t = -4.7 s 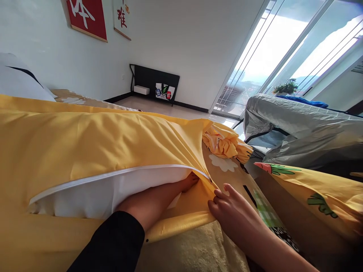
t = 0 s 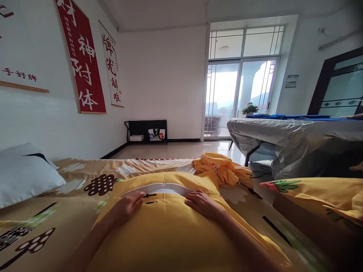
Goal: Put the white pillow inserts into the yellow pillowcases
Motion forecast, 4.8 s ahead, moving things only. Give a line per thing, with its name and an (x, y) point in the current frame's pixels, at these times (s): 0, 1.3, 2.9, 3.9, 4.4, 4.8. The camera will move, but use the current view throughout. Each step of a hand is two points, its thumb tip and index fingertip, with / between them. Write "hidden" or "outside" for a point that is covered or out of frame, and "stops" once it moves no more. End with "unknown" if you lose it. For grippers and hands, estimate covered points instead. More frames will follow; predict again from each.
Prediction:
yellow pillowcase with white pillow insert: (167, 225) (166, 230) (169, 217) (165, 216) (166, 217) (167, 213)
left hand: (142, 199)/(145, 199) (142, 201)/(144, 206) unknown
right hand: (185, 200)/(187, 207) (246, 248)/(242, 245) (200, 203)/(196, 187) (206, 190)/(209, 187) (209, 195)/(211, 201) (199, 190)/(199, 187)

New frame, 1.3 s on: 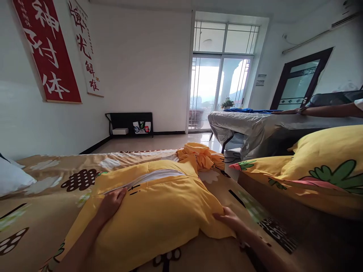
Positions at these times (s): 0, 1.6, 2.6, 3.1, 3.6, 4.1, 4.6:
yellow pillowcase with white pillow insert: (150, 210) (153, 201) (149, 200) stops
right hand: (213, 213)/(212, 212) (180, 186)/(177, 172) (186, 173)/(189, 171) (188, 178)/(190, 182) (179, 174)/(179, 171) (161, 188)/(160, 187) (169, 189)/(163, 184)

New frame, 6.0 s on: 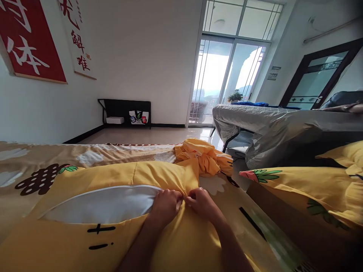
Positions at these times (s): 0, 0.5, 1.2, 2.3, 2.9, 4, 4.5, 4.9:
yellow pillowcase with white pillow insert: (125, 221) (125, 220) (126, 220) (127, 220) (128, 222) (146, 231) (145, 228) (142, 225)
left hand: (181, 201)/(183, 205) (190, 196)/(193, 199) (186, 198)/(189, 201) (189, 197)/(190, 198) (190, 190)/(189, 199) (187, 187)/(185, 195) (186, 188)/(184, 189) (184, 189)/(179, 188)
right hand: (188, 199)/(192, 207) (192, 193)/(193, 200) (194, 203)/(194, 207) (193, 199)/(195, 205) (192, 194)/(192, 202) (193, 187)/(191, 193) (191, 189)/(187, 192) (191, 190)/(189, 194)

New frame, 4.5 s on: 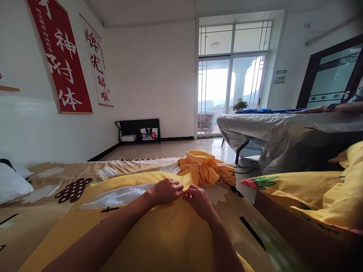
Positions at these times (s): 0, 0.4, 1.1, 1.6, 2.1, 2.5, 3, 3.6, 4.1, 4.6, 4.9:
left hand: (179, 193)/(179, 195) (178, 194)/(174, 194) (171, 192)/(171, 196) (167, 196)/(155, 201) (166, 199)/(154, 212) (174, 191)/(177, 193) (177, 199)/(177, 198) (179, 199)/(181, 199) (177, 191)/(176, 191) (171, 188)/(171, 189) (163, 190)/(163, 192)
right hand: (184, 195)/(181, 198) (185, 195)/(184, 199) (176, 200)/(175, 195) (179, 202)/(177, 205) (181, 204)/(179, 209) (181, 205)/(176, 207) (181, 206)/(175, 207) (182, 196)/(179, 200) (179, 196)/(174, 198) (181, 195)/(179, 199) (179, 198)/(178, 204)

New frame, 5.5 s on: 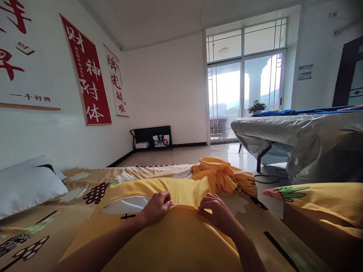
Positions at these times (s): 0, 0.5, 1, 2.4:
yellow pillowcase with white pillow insert: (162, 227) (148, 239) (146, 238) (150, 238)
left hand: (170, 201)/(169, 204) (169, 226)/(168, 234) (173, 223)/(172, 228) (165, 217)/(165, 222)
right hand: (197, 210)/(198, 216) (174, 231)/(173, 239) (181, 234)/(179, 244) (183, 216)/(185, 227)

